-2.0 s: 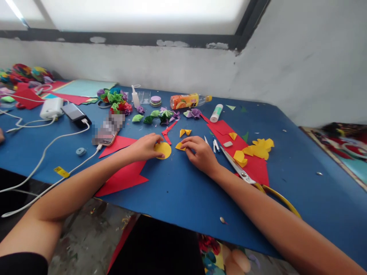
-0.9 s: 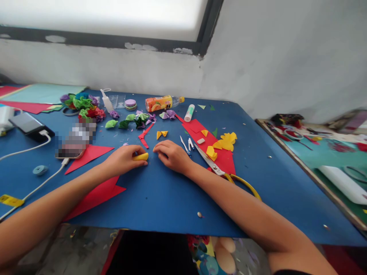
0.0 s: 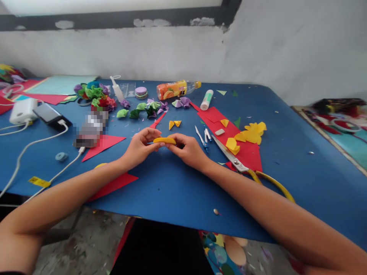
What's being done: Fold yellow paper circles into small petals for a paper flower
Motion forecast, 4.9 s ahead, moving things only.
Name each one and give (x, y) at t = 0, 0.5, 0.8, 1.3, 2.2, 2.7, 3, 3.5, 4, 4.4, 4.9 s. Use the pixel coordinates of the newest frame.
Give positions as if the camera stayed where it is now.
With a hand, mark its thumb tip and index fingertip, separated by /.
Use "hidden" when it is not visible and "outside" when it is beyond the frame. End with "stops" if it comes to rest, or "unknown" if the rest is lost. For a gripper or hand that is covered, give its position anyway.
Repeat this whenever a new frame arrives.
yellow paper circle: (165, 141) (165, 139) (165, 139) (164, 141) (164, 140) (168, 139) (165, 142) (163, 139) (163, 138) (158, 146) (158, 146)
left hand: (166, 144)/(160, 135) (164, 142)/(160, 138) (164, 143)/(159, 138) (164, 147)/(161, 142) (160, 144)/(165, 132) (162, 142)/(163, 139) (161, 141)/(163, 140) (158, 136)/(159, 135) (158, 140)/(160, 130) (159, 144)/(161, 131) (161, 140)/(161, 141)
right hand: (166, 144)/(165, 144) (165, 143)/(164, 143) (166, 143)/(164, 142) (165, 144)/(164, 144) (174, 140)/(164, 138) (168, 140)/(164, 135) (168, 140)/(162, 133) (168, 141)/(164, 136) (171, 144)/(168, 144) (168, 148)/(162, 146) (165, 151)/(162, 148)

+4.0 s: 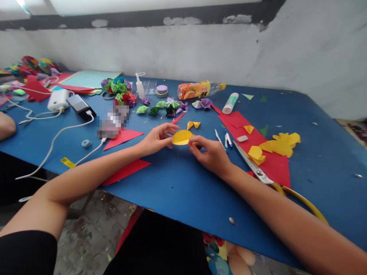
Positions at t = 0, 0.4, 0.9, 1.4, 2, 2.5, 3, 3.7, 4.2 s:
yellow paper circle: (182, 138) (176, 145) (177, 146) (181, 141) (181, 142) (181, 145) (184, 142) (188, 139) (186, 138)
left hand: (177, 139)/(179, 130) (179, 144)/(181, 131) (181, 140)/(180, 141) (185, 149)/(184, 146) (184, 149)/(183, 147) (184, 149)/(184, 146) (182, 147)/(183, 140) (182, 141)/(187, 137) (180, 139)/(182, 140)
right hand: (190, 145)/(187, 145) (186, 149)/(180, 146) (183, 152)/(180, 148) (188, 144)/(190, 146) (187, 146)/(186, 139) (182, 149)/(183, 140) (181, 148)/(184, 136) (187, 141)/(188, 133) (184, 141)/(186, 133)

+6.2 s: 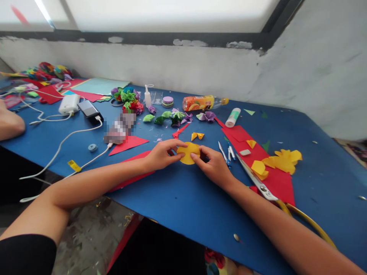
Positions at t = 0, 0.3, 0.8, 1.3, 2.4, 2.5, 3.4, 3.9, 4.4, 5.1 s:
yellow paper circle: (188, 154) (187, 154) (187, 157) (187, 161) (185, 156) (185, 156) (185, 154) (186, 155) (187, 157) (189, 155)
left hand: (183, 154)/(187, 148) (184, 155)/(189, 148) (183, 155)/(191, 152) (184, 156)/(190, 149) (187, 152)/(188, 152) (187, 152)/(188, 153) (189, 155)/(187, 152) (188, 154)/(188, 154) (189, 154)/(186, 157) (187, 159)/(189, 150)
right hand: (192, 154)/(194, 157) (191, 156)/(191, 157) (191, 156)/(188, 157) (189, 157)/(189, 151) (188, 156)/(184, 155) (188, 156)/(184, 156) (189, 155)/(187, 156) (190, 155)/(189, 158) (189, 155)/(189, 157) (192, 155)/(191, 154)

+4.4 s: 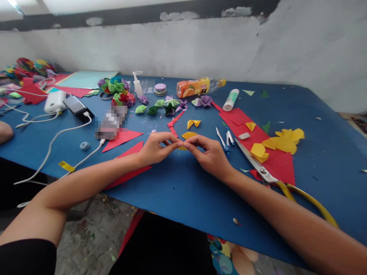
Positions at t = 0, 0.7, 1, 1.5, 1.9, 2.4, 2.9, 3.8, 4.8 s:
yellow paper circle: (182, 146) (184, 143) (184, 141) (183, 138) (179, 133) (176, 130) (171, 130) hidden outside
large scissors with red and yellow handles: (274, 180) (274, 180) (274, 180) (274, 180) (274, 180) (271, 185) (292, 188) outside outside
left hand: (184, 142)/(182, 146) (183, 148)/(184, 138) (182, 138)/(179, 138) (180, 143)/(173, 139) (173, 135)/(175, 136) (173, 133)/(171, 129) (167, 122)/(167, 122) unknown
right hand: (184, 143)/(184, 146) (187, 143)/(187, 142) (183, 148)/(186, 154) (187, 142)/(191, 154) (218, 118)/(211, 126) (286, 196)/(298, 195) (302, 218)/(306, 211) outside/(171, 261) unknown

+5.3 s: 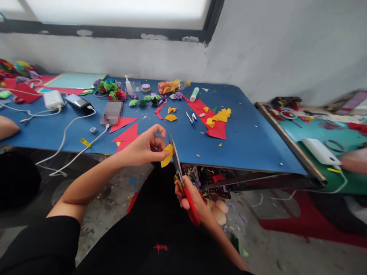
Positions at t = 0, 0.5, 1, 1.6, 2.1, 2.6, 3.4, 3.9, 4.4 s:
yellow paper circle: (167, 155) (168, 145) (174, 130) (173, 127) (171, 133) (171, 133) (171, 133) (171, 132) (170, 130)
large scissors with red and yellow handles: (181, 180) (201, 155) (218, 136) stops
left hand: (169, 154)/(163, 139) (168, 143)/(167, 138) (174, 128)/(174, 127) (174, 130)/(174, 123) (169, 129)/(170, 131) (169, 129)/(169, 132) (168, 132)/(167, 135) (168, 131)/(168, 132) (169, 127)/(170, 128)

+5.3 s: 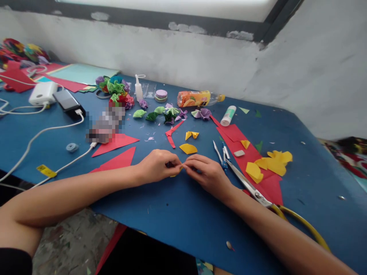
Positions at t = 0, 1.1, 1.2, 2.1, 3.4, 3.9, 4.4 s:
yellow paper circle: (177, 171) (188, 161) (188, 160) (186, 161) (184, 167) (183, 160) (174, 177)
left hand: (181, 164)/(179, 169) (184, 161)/(187, 162) (185, 161)/(187, 163) (182, 161)/(185, 162) (186, 172)/(177, 170) (181, 157)/(180, 150) (176, 170)/(177, 166)
right hand: (186, 165)/(183, 168) (191, 159)/(186, 159) (191, 159)/(186, 159) (190, 162)/(184, 161) (187, 167)/(181, 169) (187, 161)/(188, 159) (179, 171)/(181, 170)

